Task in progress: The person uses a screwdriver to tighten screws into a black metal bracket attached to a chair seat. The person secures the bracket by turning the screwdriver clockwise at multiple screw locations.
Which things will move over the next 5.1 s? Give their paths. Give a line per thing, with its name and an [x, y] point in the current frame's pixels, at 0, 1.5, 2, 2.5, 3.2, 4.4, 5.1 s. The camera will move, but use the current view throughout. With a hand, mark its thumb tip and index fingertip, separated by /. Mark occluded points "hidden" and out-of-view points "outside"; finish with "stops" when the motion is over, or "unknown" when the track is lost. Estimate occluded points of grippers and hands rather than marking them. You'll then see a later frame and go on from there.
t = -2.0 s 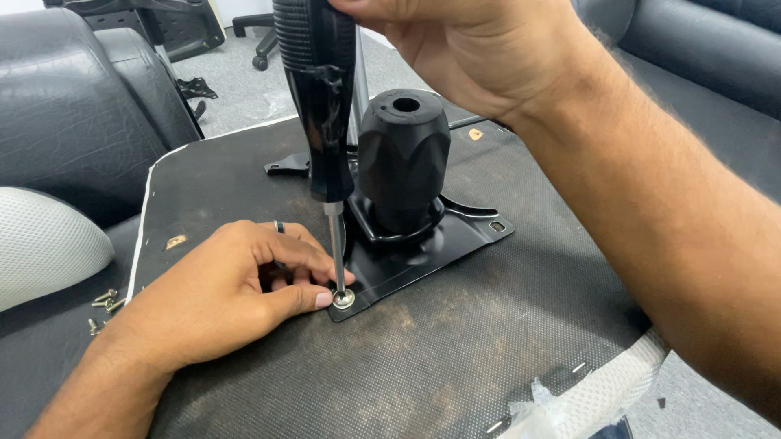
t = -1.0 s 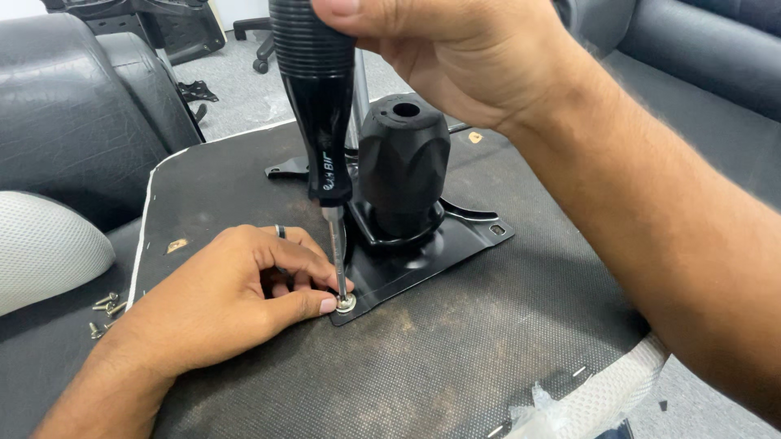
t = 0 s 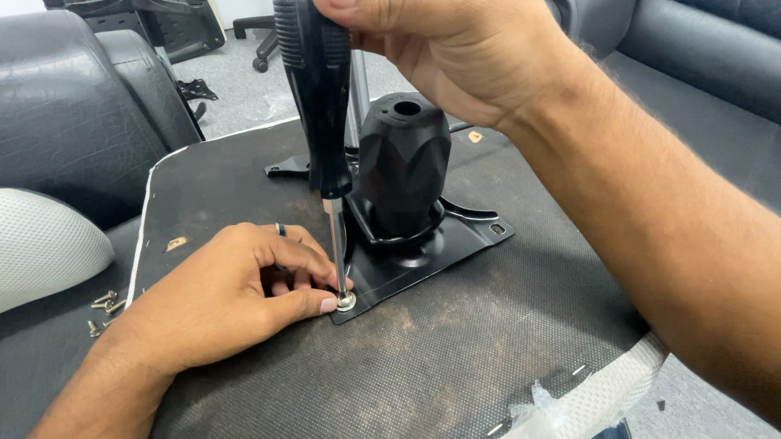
right hand: [358, 8]/[351, 11] [369, 10]/[355, 18] [365, 15]/[338, 24] [392, 18]/[348, 25] [358, 11]/[347, 20] [379, 6]/[359, 13] [379, 4]/[381, 17]

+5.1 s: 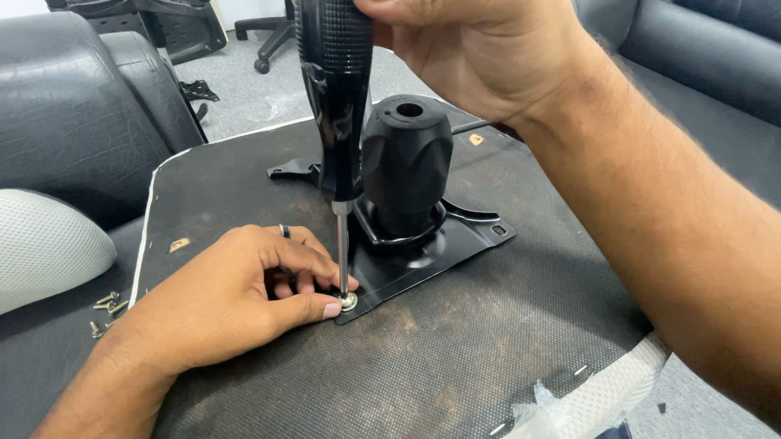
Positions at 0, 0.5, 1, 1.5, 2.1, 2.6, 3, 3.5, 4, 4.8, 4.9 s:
right hand: [386, 5]/[388, 18] [372, 10]/[361, 13] [381, 12]/[347, 12] [369, 13]/[321, 3] [372, 13]/[322, 7] [370, 18]/[324, 13] [361, 15]/[337, 24] [349, 11]/[337, 23] [351, 8]/[343, 32] [376, 24]/[333, 30] [376, 24]/[335, 32]

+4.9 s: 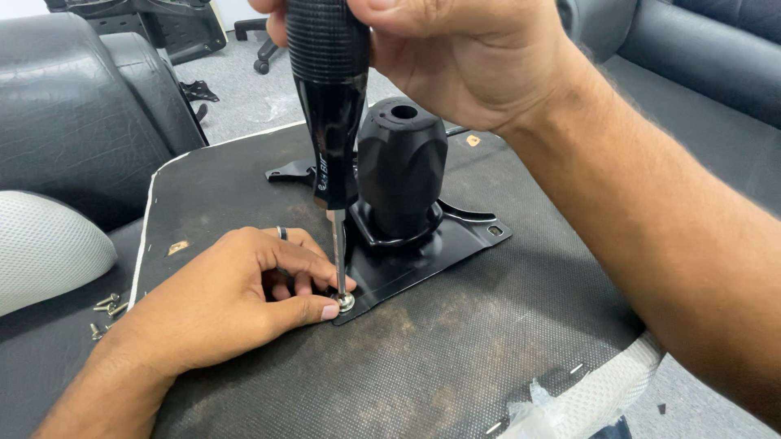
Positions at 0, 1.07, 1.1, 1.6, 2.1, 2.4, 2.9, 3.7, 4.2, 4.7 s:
right hand: [372, 28]/[331, 36] [356, 11]/[342, 29] [355, 9]/[343, 28] [379, 6]/[349, 13] [382, 12]/[345, 15] [355, 8]/[331, 20] [363, 9]/[334, 11] outside/[340, 9] outside/[362, 4] outside/[367, 9]

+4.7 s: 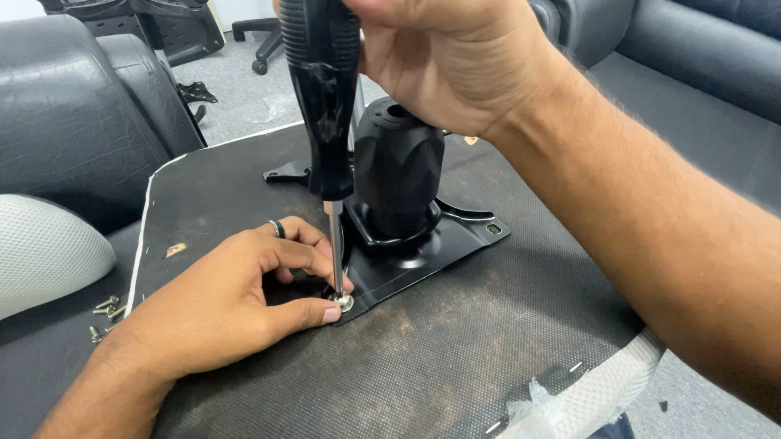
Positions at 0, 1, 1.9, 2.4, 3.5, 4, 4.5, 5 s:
right hand: outside/[358, 8] [358, 4]/[348, 17] outside/[353, 12] outside/[379, 19] outside [363, 2]/[344, 3] [346, 15]/[306, 8] outside/[312, 1]

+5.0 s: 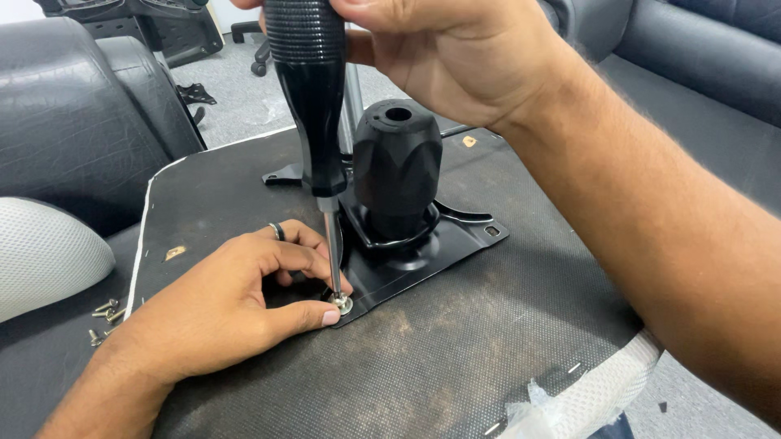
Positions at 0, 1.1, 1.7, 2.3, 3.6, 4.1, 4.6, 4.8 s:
black-handled screwdriver: [320, 141] [325, 145] [330, 145] hidden [336, 150] [327, 146] [324, 149] [314, 152]
right hand: [342, 2]/[311, 8] [345, 12]/[341, 14] [381, 10]/[400, 20] unknown

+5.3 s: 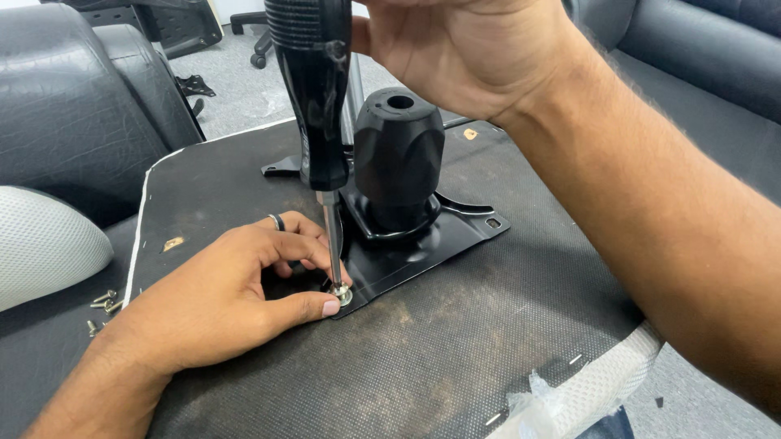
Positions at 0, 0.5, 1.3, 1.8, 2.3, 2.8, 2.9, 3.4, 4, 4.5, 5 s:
right hand: outside/[390, 11] outside outside/[367, 0] outside/[373, 12] outside/[381, 3] outside/[397, 4] outside/[402, 7] outside outside/[374, 4] outside/[368, 10] outside/[358, 5]

